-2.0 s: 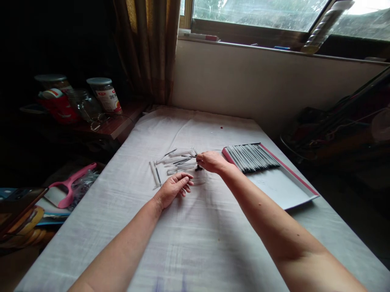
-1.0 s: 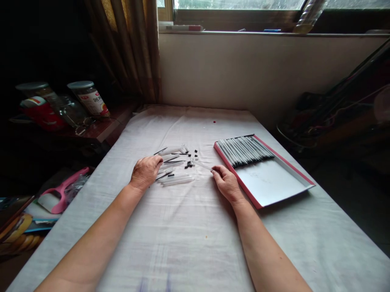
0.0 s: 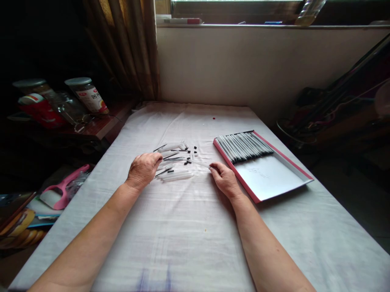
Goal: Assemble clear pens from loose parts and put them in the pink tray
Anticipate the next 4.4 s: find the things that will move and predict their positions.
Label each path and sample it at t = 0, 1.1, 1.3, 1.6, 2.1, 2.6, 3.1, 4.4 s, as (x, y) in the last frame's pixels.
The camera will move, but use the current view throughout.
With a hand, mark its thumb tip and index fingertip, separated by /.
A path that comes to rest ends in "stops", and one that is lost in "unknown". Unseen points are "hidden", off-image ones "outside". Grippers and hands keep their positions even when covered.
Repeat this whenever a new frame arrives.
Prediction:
clear pen barrel: (204, 165) (196, 167) (195, 171) (199, 167) (199, 166) (196, 168) stops
thin black ink refill: (169, 156) (182, 163) hidden hidden hidden hidden hidden hidden
small black pen tip: (171, 171) (171, 171) (171, 171) (171, 171) (173, 169) (179, 164) (179, 167) (179, 169)
left hand: (161, 160)/(161, 161) (176, 161)/(177, 161) (180, 160)/(184, 156) (169, 168)/(170, 169) (173, 170)/(175, 170) (179, 163)/(177, 163) (180, 166)/(178, 165) (179, 169)/(177, 168)
right hand: (211, 168)/(208, 166) (204, 172)/(200, 170) (201, 173)/(198, 171) (204, 171)/(201, 168) (205, 171)/(202, 169) (203, 172)/(200, 171) (202, 174)/(199, 172) (207, 169)/(207, 168)

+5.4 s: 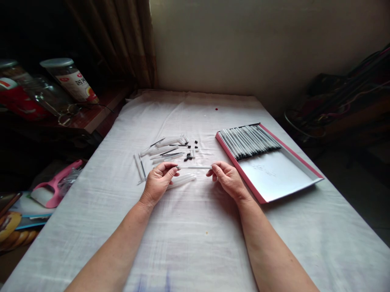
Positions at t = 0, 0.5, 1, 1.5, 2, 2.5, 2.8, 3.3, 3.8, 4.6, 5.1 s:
clear pen barrel: (196, 168) (197, 169) (198, 168) (217, 163) (222, 161) (209, 166) (196, 174) (194, 176) (196, 176) (267, 129) (263, 129)
small black pen tip: (178, 168) (180, 169) (181, 170) (202, 172) (216, 178) hidden hidden hidden hidden hidden hidden
clear pen cap: hidden hidden hidden hidden (191, 147) (185, 159) (185, 170) (188, 174) (191, 175) hidden hidden
left hand: (179, 168)/(177, 166) (181, 171)/(179, 169) (181, 171)/(180, 170) (194, 169)/(194, 168) (195, 154)/(192, 152) (186, 161)/(186, 160) (185, 172)/(184, 170) (190, 177)/(189, 175) (192, 175)/(191, 175) (182, 178)/(186, 170) (181, 177)/(186, 169)
right hand: (211, 166)/(210, 169) (213, 163)/(213, 174) (214, 163)/(212, 167) (220, 158)/(217, 161) (222, 158)/(218, 159) (210, 169)/(205, 165) (201, 176)/(196, 174) (200, 179)/(195, 178) (199, 179)/(195, 180) (270, 133)/(271, 134) (266, 133)/(266, 133)

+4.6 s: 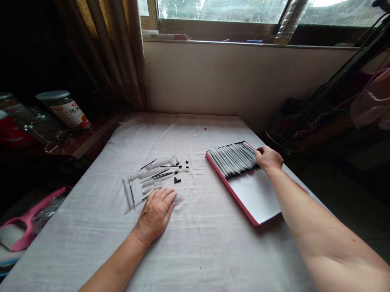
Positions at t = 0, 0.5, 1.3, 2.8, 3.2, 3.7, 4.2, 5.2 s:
clear pen barrel: hidden hidden hidden (158, 195) (159, 195) (160, 198) (150, 191) (155, 188)
thin black ink refill: hidden hidden (177, 167) (196, 175) (192, 183) (180, 186) (163, 169) hidden
left hand: (173, 203)/(177, 193) (172, 202)/(177, 193) (168, 202)/(170, 193) (154, 202)/(157, 194) (155, 205)/(155, 199) (156, 206)/(159, 200) (149, 199)/(152, 191) (147, 196)/(151, 189)
right hand: (255, 152)/(256, 152) (252, 151)/(252, 151) (184, 172)/(182, 169) (184, 183)/(187, 179) (173, 193)/(177, 189) (164, 196)/(165, 190) (151, 179)/(155, 184) (182, 182)/(182, 182)

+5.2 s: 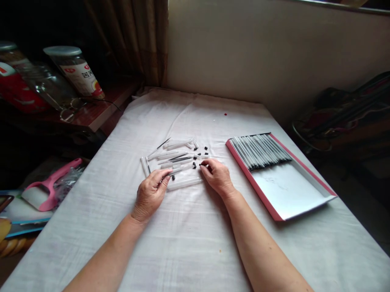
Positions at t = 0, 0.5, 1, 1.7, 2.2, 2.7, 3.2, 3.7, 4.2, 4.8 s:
clear pen barrel: (176, 171) (186, 179) (188, 180) (189, 180) (189, 181) (188, 181) (189, 180) (189, 181) (191, 180) (198, 178)
small black pen tip: (201, 165) (204, 179) (204, 179) (206, 179) (205, 181) (205, 181) (207, 180) (208, 180) (210, 179) hidden
left hand: (168, 178)/(172, 172) (175, 184)/(181, 178) (175, 185)/(181, 179) (177, 185)/(183, 180) (176, 185)/(182, 180) (175, 185)/(182, 180) (178, 186)/(178, 177) (176, 183)/(175, 181) (175, 183)/(175, 183) (167, 176)/(167, 171)
right hand: (202, 168)/(200, 167) (206, 182)/(204, 178) (206, 182)/(203, 180) (206, 184)/(203, 182) (206, 184)/(203, 184) (205, 184)/(204, 182) (208, 183)/(206, 181) (209, 181)/(207, 182) (210, 180)/(209, 179) (208, 182)/(205, 182)

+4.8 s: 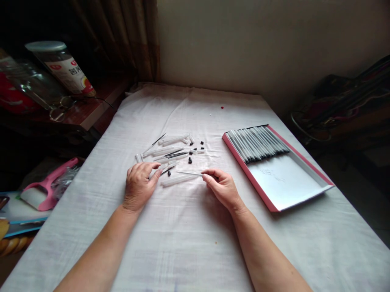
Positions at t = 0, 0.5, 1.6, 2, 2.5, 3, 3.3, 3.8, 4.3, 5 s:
clear pen barrel: (193, 173) (194, 172) (190, 179) (189, 179) (192, 179) (281, 131) (276, 133) hidden hidden hidden
clear pen barrel: hidden hidden hidden hidden hidden hidden hidden hidden (177, 160) (215, 172)
clear pen cap: hidden (158, 167) (176, 179) (176, 179) (181, 179) hidden hidden hidden hidden hidden
left hand: (162, 172)/(162, 167) (159, 169)/(159, 168) (173, 181)/(176, 178) (172, 181)/(176, 177) (175, 181)/(179, 176) (167, 173)/(170, 163) (167, 173)/(171, 165) (170, 175)/(174, 169) (172, 176)/(175, 173) (158, 180)/(158, 181)
right hand: (202, 176)/(200, 176) (204, 174)/(202, 173) (200, 181)/(197, 180) (199, 182)/(195, 182) (203, 181)/(198, 181) (287, 135)/(287, 135) (279, 139)/(279, 138) (242, 139)/(238, 137) (182, 157)/(182, 156) (233, 169)/(232, 169)

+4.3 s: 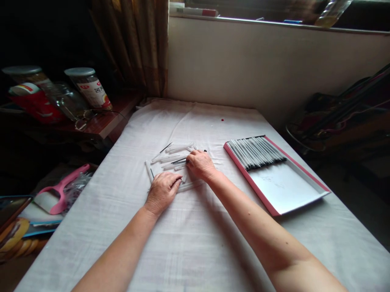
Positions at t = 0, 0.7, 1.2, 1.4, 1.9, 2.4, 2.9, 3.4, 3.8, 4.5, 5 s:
clear pen barrel: (183, 166) (219, 177) (213, 178) (211, 180) (199, 192) (211, 176) (204, 180) (201, 184) (200, 184) (198, 185) (197, 186)
thin black ink refill: hidden (172, 184) (181, 180) (183, 181) hidden hidden hidden hidden hidden hidden hidden
left hand: (179, 181)/(182, 178) (166, 185)/(166, 186) (173, 182)/(173, 183) (176, 183)/(175, 184) (178, 180)/(182, 170) (175, 182)/(182, 179) (179, 184)/(181, 184) (183, 183)/(181, 178) (181, 183)/(180, 179) (183, 180)/(178, 177) (185, 182)/(179, 180)
right hand: (188, 164)/(187, 163) (235, 174)/(235, 174) (233, 174)/(229, 174) (229, 175)/(226, 176) (206, 196)/(202, 193) (216, 184)/(213, 182) (212, 187)/(209, 185) (210, 190)/(206, 187) (210, 189)/(205, 186) (208, 191)/(204, 188) (208, 192)/(203, 189)

